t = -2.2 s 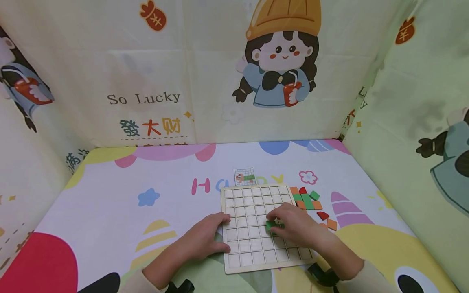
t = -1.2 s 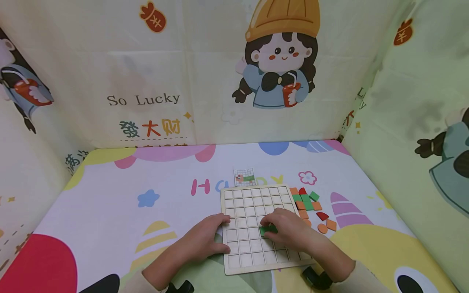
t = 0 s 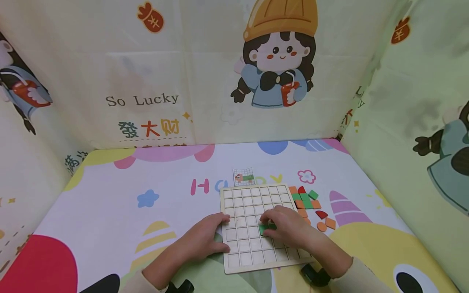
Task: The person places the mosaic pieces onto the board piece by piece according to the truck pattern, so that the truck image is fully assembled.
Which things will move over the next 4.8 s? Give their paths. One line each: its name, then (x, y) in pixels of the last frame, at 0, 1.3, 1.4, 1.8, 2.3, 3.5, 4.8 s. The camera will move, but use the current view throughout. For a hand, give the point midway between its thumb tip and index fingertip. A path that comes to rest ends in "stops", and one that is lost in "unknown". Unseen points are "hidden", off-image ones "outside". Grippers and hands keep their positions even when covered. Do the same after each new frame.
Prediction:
right hand: (262, 232) (283, 214) (287, 212) (303, 209) (308, 210) stops

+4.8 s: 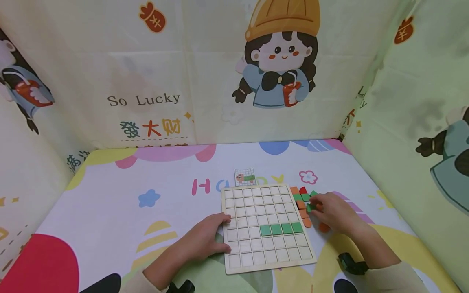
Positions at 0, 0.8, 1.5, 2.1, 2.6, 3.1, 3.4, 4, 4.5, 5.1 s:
green square tile: (310, 208) (297, 212) (293, 216) stops
right hand: (310, 212) (296, 216) (293, 219) (293, 219) (302, 207) (312, 201) (314, 202) (318, 201) (321, 199) (322, 200)

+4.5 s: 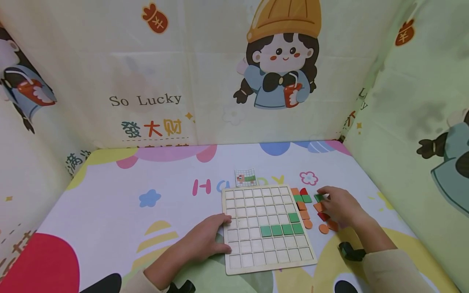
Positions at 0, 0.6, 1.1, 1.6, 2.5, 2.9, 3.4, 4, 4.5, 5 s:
green square tile: (319, 198) (318, 198) (318, 198) (312, 197) (294, 209) (289, 213) (284, 218) stops
right hand: (321, 200) (322, 201) (323, 201) (316, 201) (296, 213) (291, 216) (288, 221) (287, 221) (286, 221) (290, 214)

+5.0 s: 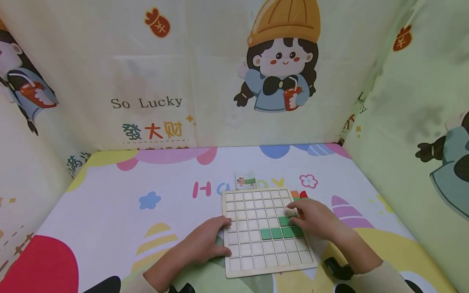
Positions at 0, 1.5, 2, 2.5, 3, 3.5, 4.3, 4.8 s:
right hand: (290, 217) (307, 208) (308, 209) (308, 207) stops

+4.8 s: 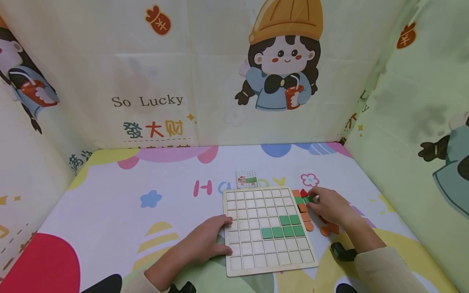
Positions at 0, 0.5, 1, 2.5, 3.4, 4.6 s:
green square tile: (308, 200) (309, 200) (301, 201) (276, 213) (275, 218) (274, 221)
right hand: (308, 204) (309, 204) (302, 204) (276, 216) (274, 222) (273, 225)

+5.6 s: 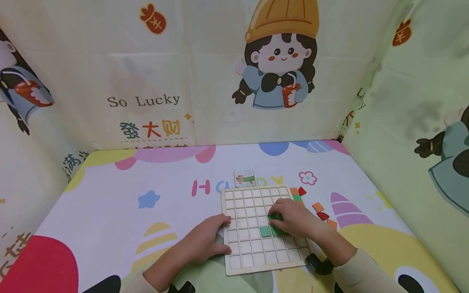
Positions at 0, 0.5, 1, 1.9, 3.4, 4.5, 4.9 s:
green square tile: (297, 198) (297, 198) (297, 198) (297, 198) (306, 199) stops
right hand: (269, 224) (273, 219) (284, 209) (296, 204) (307, 207) (308, 202) (308, 202)

